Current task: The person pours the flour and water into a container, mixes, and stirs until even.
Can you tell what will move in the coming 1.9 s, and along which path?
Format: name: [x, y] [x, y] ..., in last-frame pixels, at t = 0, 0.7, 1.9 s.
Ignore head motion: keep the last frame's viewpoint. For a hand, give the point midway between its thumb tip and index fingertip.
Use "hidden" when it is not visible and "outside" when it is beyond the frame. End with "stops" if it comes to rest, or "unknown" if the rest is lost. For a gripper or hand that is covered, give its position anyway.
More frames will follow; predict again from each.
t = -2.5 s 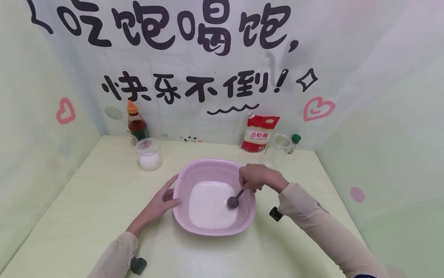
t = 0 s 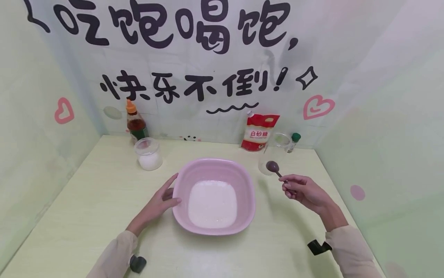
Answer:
dark brown measuring spoon: [277, 173] [278, 194] [277, 202]
right hand: [285, 185] [282, 205] [277, 219]

